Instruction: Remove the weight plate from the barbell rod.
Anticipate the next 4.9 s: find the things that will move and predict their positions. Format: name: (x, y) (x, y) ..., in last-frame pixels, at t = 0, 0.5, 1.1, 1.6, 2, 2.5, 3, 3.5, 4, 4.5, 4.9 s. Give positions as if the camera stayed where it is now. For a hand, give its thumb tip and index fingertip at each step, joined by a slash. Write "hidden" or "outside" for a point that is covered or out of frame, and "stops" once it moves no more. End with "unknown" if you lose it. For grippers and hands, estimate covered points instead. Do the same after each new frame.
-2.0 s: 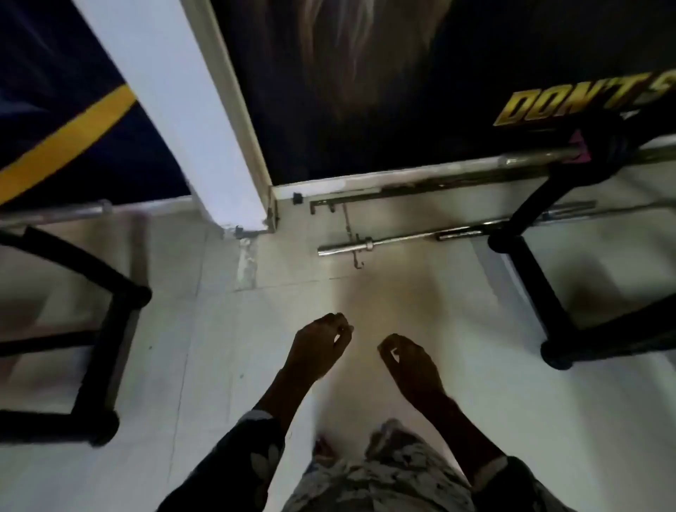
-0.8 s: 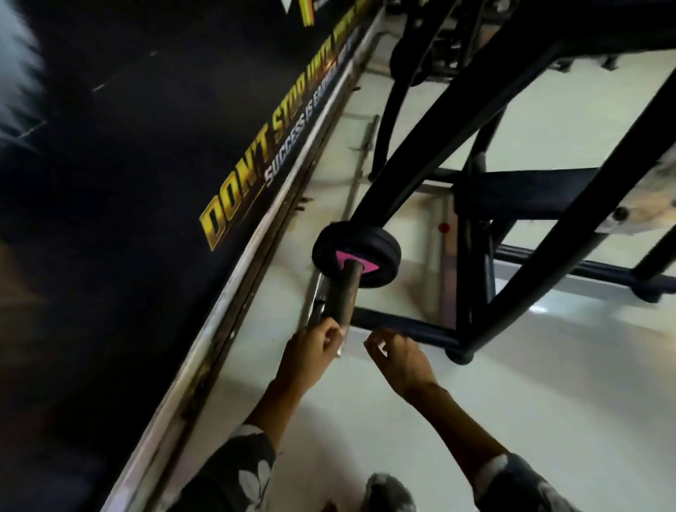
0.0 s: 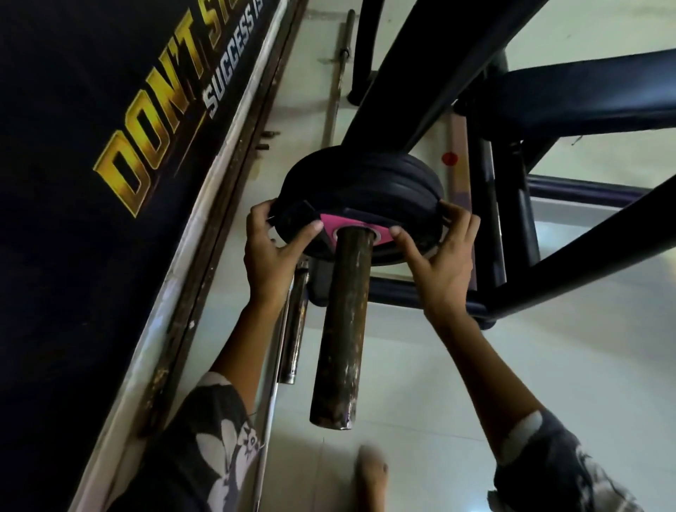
black weight plate with pink triangle: (356, 222) (354, 254) outside hidden hidden hidden hidden hidden hidden hidden hidden
left hand: (319, 224)/(281, 197) (331, 248)/(311, 220) outside unknown
right hand: (390, 225)/(437, 199) (384, 247)/(402, 224) outside unknown

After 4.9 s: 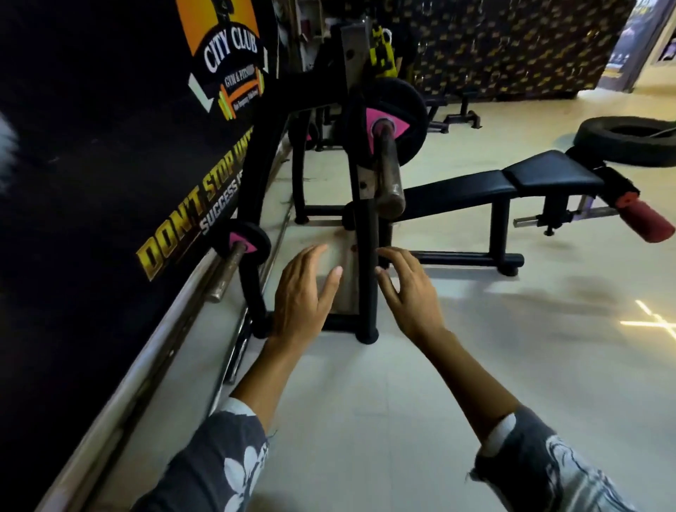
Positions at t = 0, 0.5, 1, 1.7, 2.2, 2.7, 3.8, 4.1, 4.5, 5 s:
black weight plate with pink triangle: (242, 243) (242, 243) (242, 243) (240, 243) (204, 311) (224, 299) (390, 185) (388, 159) (385, 131) (384, 128)
left hand: (341, 266)/(328, 247) (234, 310)/(233, 312) (203, 259)/(202, 260) (228, 230)/(224, 232) (190, 288)/(180, 301) (201, 269)/(199, 276) (382, 140)/(353, 162) (382, 119)/(357, 117) (375, 99)/(348, 89) (375, 94)/(355, 92)
right hand: (374, 267)/(376, 253) (269, 302)/(272, 301) (233, 248)/(234, 249) (245, 234)/(251, 231) (210, 295)/(219, 296) (234, 281)/(249, 282) (421, 145)/(429, 166) (419, 127)/(426, 126) (408, 100)/(424, 88) (406, 97)/(416, 94)

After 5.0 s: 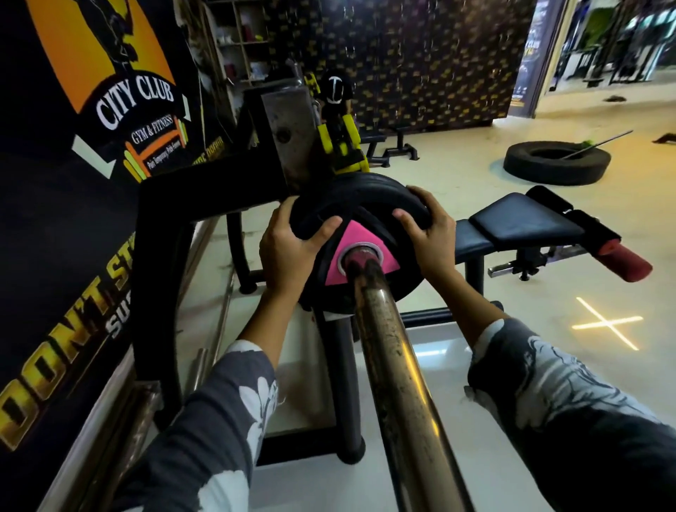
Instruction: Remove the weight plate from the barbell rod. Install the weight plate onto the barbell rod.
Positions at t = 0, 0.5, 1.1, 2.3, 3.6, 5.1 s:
black weight plate with pink triangle: (359, 251) (363, 270) (363, 270) hidden hidden hidden
left hand: (341, 213)/(301, 197) (363, 370)/(336, 323) outside outside outside (484, 134)/(483, 137)
right hand: (393, 206)/(402, 191) (422, 376)/(449, 316) outside outside outside (486, 128)/(485, 132)

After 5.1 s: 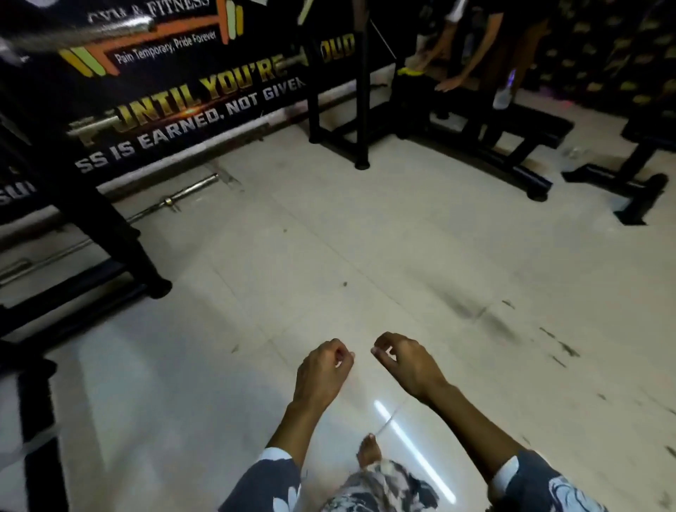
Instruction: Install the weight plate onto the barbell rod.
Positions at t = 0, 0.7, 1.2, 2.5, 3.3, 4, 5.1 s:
black weight plate with pink triangle: hidden (65, 135) (65, 135) (65, 135) (67, 130) (82, 128) (155, 71)
left hand: (352, 351)/(346, 355) (323, 134)/(321, 139) (279, 96)/(278, 102) (96, 95)/(90, 98) (67, 118)/(58, 128) (80, 119)/(73, 127) (150, 59)/(149, 70)
right hand: (374, 344)/(376, 347) (339, 130)/(340, 137) (290, 91)/(292, 96) (99, 82)/(97, 85) (64, 117)/(57, 120) (77, 115)/(74, 118) (143, 55)/(142, 68)

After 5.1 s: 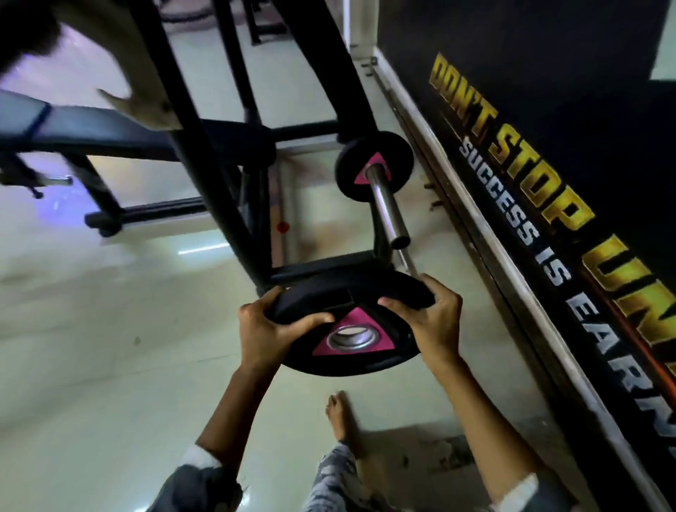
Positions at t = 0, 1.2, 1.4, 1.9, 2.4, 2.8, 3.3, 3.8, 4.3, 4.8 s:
black weight plate with pink triangle: (352, 325) outside outside outside (9, 18) (3, 15) outside stops
left hand: (330, 313)/(304, 303) outside outside outside outside outside outside outside (220, 374)/(224, 364) (372, 187)/(365, 196)
right hand: (377, 293)/(393, 290) outside outside outside outside outside outside outside (269, 369)/(279, 354) (404, 187)/(408, 192)

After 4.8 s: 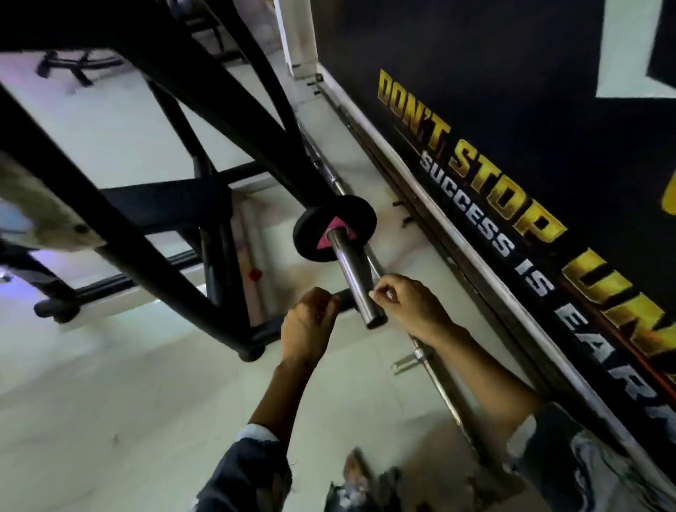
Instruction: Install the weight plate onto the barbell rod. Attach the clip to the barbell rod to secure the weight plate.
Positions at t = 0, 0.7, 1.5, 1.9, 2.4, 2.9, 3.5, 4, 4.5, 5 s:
black weight plate with pink triangle: (335, 229) (336, 226) (401, 441) outside outside outside outside outside stops
left hand: (336, 295)/(329, 304) (326, 224)/(314, 217) (382, 459)/(358, 441) outside unknown
right hand: (371, 292)/(376, 294) (353, 218)/(359, 208) (439, 426)/(456, 419) outside unknown

